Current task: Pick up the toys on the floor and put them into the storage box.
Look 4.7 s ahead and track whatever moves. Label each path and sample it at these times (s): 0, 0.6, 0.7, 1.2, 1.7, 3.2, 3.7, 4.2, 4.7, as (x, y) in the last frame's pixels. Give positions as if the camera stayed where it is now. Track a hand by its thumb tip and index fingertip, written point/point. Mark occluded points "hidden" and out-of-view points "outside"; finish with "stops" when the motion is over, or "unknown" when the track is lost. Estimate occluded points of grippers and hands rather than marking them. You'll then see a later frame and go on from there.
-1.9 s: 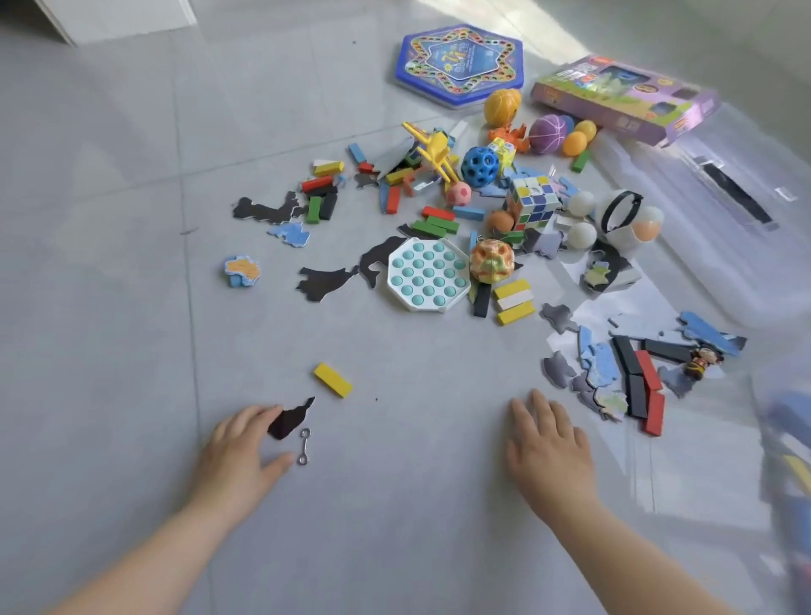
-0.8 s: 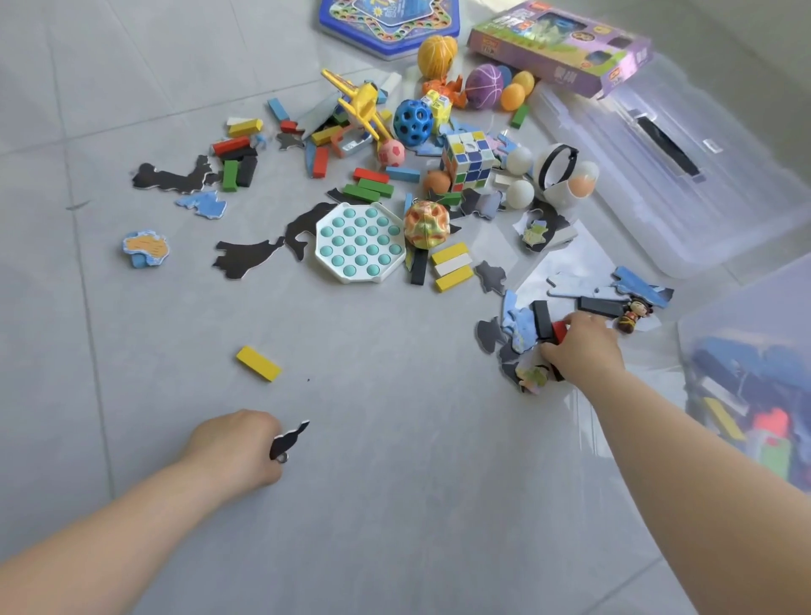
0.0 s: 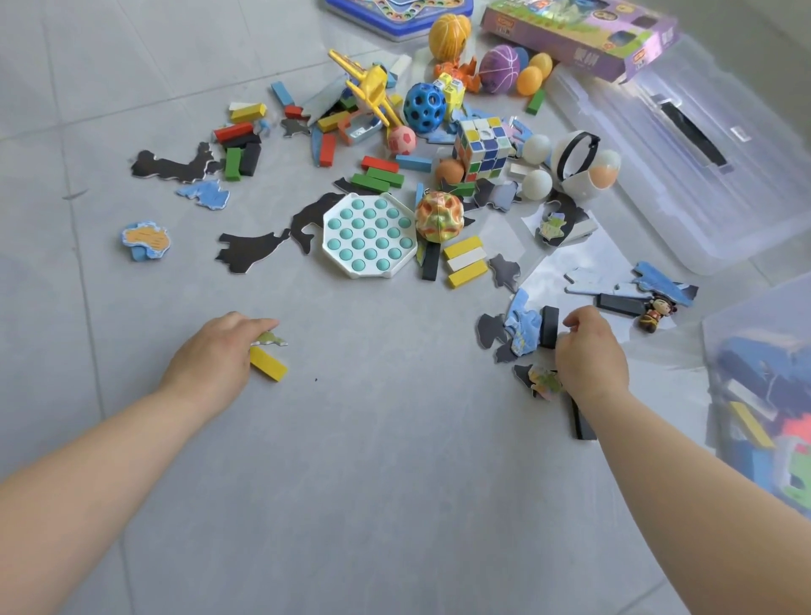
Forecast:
black-backed green puzzle piece: (267, 339) (274, 355) (280, 350) (275, 369) (482, 328) hidden hidden hidden hidden
yellow wooden block: (266, 363) (283, 365) (284, 360) hidden hidden hidden hidden hidden hidden
bunch of blue puzzle pieces and blocks: (532, 326) (518, 317) (520, 317) (552, 327) outside hidden hidden hidden hidden
red wooden block: (618, 385) (618, 385) (618, 385) (618, 385) (618, 385) (618, 385) (618, 385) (589, 391) (583, 390)
black wooden block: (583, 420) (583, 420) (583, 420) (583, 420) (583, 420) (583, 420) (583, 420) (583, 420) (577, 402)
left hand: (234, 343)/(269, 314) (291, 368)/(287, 332) (292, 360)/(281, 340) (272, 375)/(256, 360) (479, 321)/(463, 297) (426, 313)/(440, 314) (415, 321)/(417, 327) (253, 367)/(237, 326) (248, 370)/(263, 360)
right hand: (574, 332)/(569, 320) (499, 329)/(530, 337) (497, 329)/(525, 334) (543, 329)/(558, 320) outside (671, 323)/(641, 305) (616, 387)/(613, 363) (578, 398)/(597, 400) (576, 400)/(576, 386)

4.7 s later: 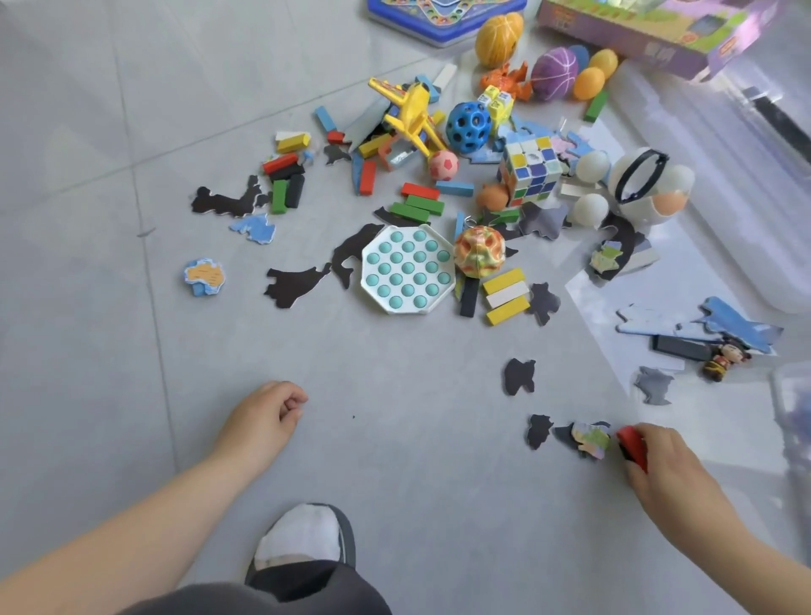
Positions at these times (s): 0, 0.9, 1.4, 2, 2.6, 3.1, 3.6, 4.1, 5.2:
small metal wire puzzle: hidden (324, 404) (297, 401) (297, 401) (287, 436) (432, 374) (520, 370) (525, 367) outside
red wooden block: (632, 445) (593, 425) (630, 433) (539, 432) (553, 420) (682, 397) (688, 372) (678, 371) outside
black wooden block: (626, 454) hidden hidden hidden (552, 436) (670, 402) (675, 384) (665, 382) outside
small black puzzle piece: (539, 431) (539, 431) (539, 431) (535, 436) (542, 444) (636, 403) (652, 379) (648, 381) outside
rounded black puzzle piece: (518, 375) (518, 375) (518, 375) (518, 375) (518, 375) (518, 375) (525, 378) (527, 379) outside
left hand: (293, 406)/(306, 397) (315, 402)/(328, 401) (306, 430)/(302, 391) (280, 460)/(287, 416) (293, 452)/(279, 428) (430, 368)/(429, 385) (534, 382)/(523, 351) (538, 385)/(525, 354) outside
right hand: (624, 455)/(626, 437) (610, 462)/(597, 436) (622, 419)/(620, 411) (537, 417)/(529, 395) (539, 423)/(556, 411) (641, 395)/(646, 387) (648, 385)/(673, 375) (647, 385)/(676, 375) outside

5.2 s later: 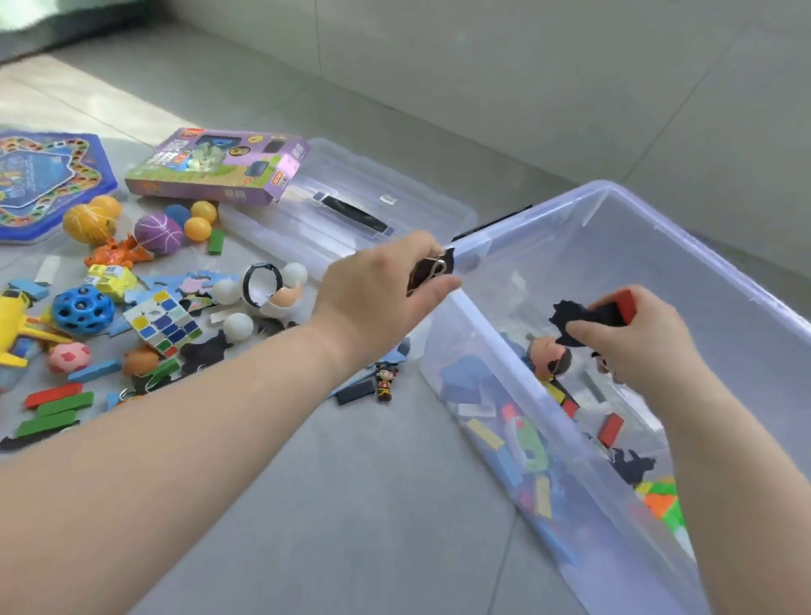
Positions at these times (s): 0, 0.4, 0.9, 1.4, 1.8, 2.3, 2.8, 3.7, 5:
bunch of flat pieces, block and figurine: (376, 377) (376, 377) (376, 377) (376, 377) (348, 399) (343, 416) (357, 306) (528, 365) hidden
left hand: (462, 259)/(432, 244) (540, 269)/(531, 259) (307, 377)/(321, 370) (291, 411)/(295, 377) (340, 404)/(328, 352) (313, 417)/(307, 406) (308, 317)/(308, 297) (493, 309)/(475, 306) (144, 444)/(112, 371)
right hand: (562, 326)/(583, 317) (583, 372)/(572, 363) (534, 274)/(513, 243) (365, 388)/(360, 332) (369, 415)/(364, 405) (369, 410)/(367, 411) (393, 308)/(393, 299) (590, 366)/(571, 345) (207, 449)/(186, 425)

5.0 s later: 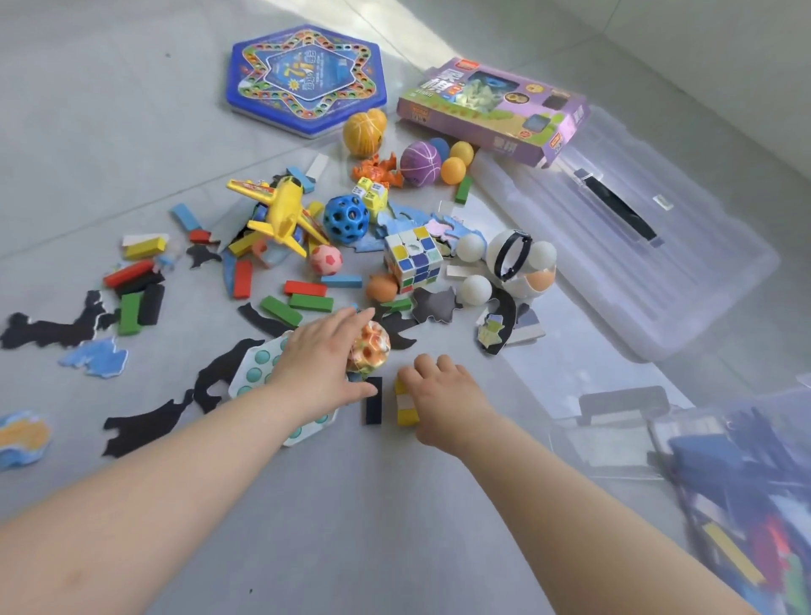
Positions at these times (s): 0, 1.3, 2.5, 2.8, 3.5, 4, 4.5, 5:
orange patterned ball: (365, 346) outside hidden hidden hidden hidden hidden hidden
bunch of yellow and white blocks: (407, 399) outside hidden hidden hidden hidden hidden hidden
jagged black puzzle piece: (457, 391) (457, 391) (493, 446) (493, 429) (414, 396) (375, 389) (399, 397) (380, 414)
white and teal pop-it toy: (272, 387) (272, 387) (272, 387) (289, 382) (301, 390) (295, 402) (244, 389) (213, 405)
black wooden block: (374, 399) (374, 399) (374, 399) (374, 399) (374, 399) (372, 403) (392, 430) (368, 408)
left hand: (381, 380)/(374, 296) outside (381, 467)/(389, 407) (344, 432)/(342, 405) (283, 419)/(257, 355) (270, 424)/(255, 391) (214, 410)/(206, 395) (174, 429)/(168, 412)
right hand: (424, 408)/(405, 372) outside (502, 452)/(513, 425) (480, 435)/(509, 424) (408, 397)/(411, 374) (369, 396)/(386, 383) (387, 397)/(393, 387) (370, 406)/(379, 401)

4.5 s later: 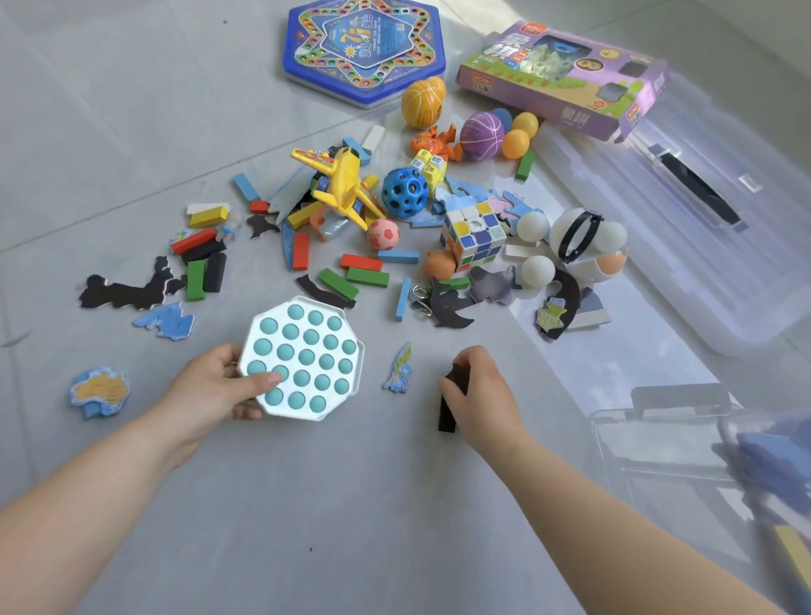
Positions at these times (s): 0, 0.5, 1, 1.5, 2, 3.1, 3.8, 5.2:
jagged black puzzle piece: (456, 377) (436, 392) (485, 399) (546, 407) hidden hidden hidden hidden
white and teal pop-it toy: (300, 359) (269, 373) (261, 371) (399, 346) outside outside stops
black wooden block: (449, 408) (425, 385) (401, 357) (547, 405) outside hidden hidden hidden
bunch of green blocks and black puzzle piece: hidden hidden hidden hidden hidden hidden (288, 342) (310, 337)
bunch of blue block, metal rings and pieces: (436, 302) (436, 302) (436, 302) (436, 302) (436, 302) (436, 302) (436, 302) (434, 284)
left hand: (279, 377)/(273, 362) (242, 392)/(238, 376) (234, 386)/(226, 370) (386, 362)/(379, 348) unknown
right hand: (445, 376)/(451, 366) (427, 383)/(437, 379) (410, 366)/(415, 359) (543, 406)/(556, 412) outside outside (562, 388)/(562, 361) (429, 300)/(426, 278)

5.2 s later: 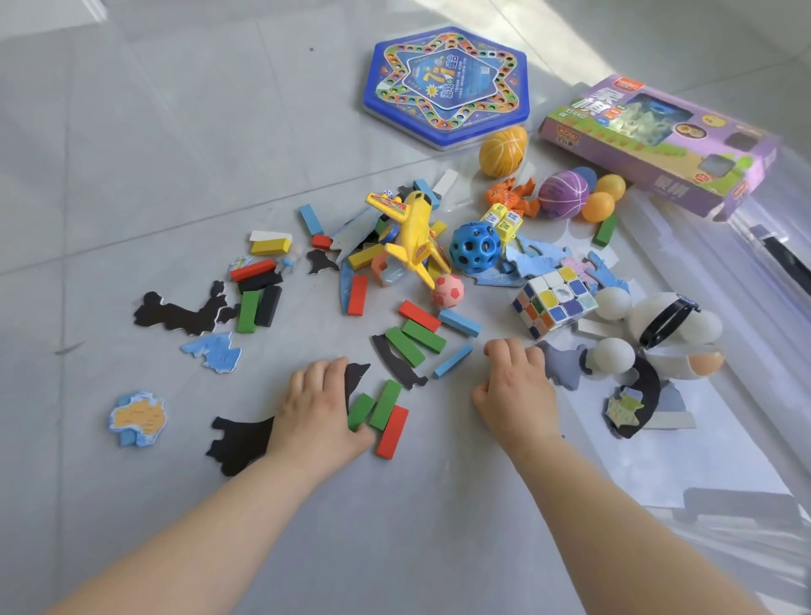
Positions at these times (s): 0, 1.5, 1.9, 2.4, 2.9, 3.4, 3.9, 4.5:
bunch of green blocks and black puzzle piece: (359, 397) (363, 411) outside outside hidden hidden hidden hidden
bunch of blue block, metal rings and pieces: (497, 355) (554, 365) outside outside hidden hidden hidden hidden
white-edged puzzle cube: (554, 302) (554, 302) (554, 302) (554, 302) (554, 302) (554, 302) (554, 302) (557, 323)
left hand: (373, 408)/(343, 340) (371, 399)/(357, 396) outside outside outside (624, 304)/(626, 252) (527, 318)/(527, 283) (567, 339)/(576, 279)
right hand: (490, 372)/(487, 344) (534, 360)/(547, 370) outside outside outside outside (623, 321)/(705, 305) (665, 342)/(696, 340)

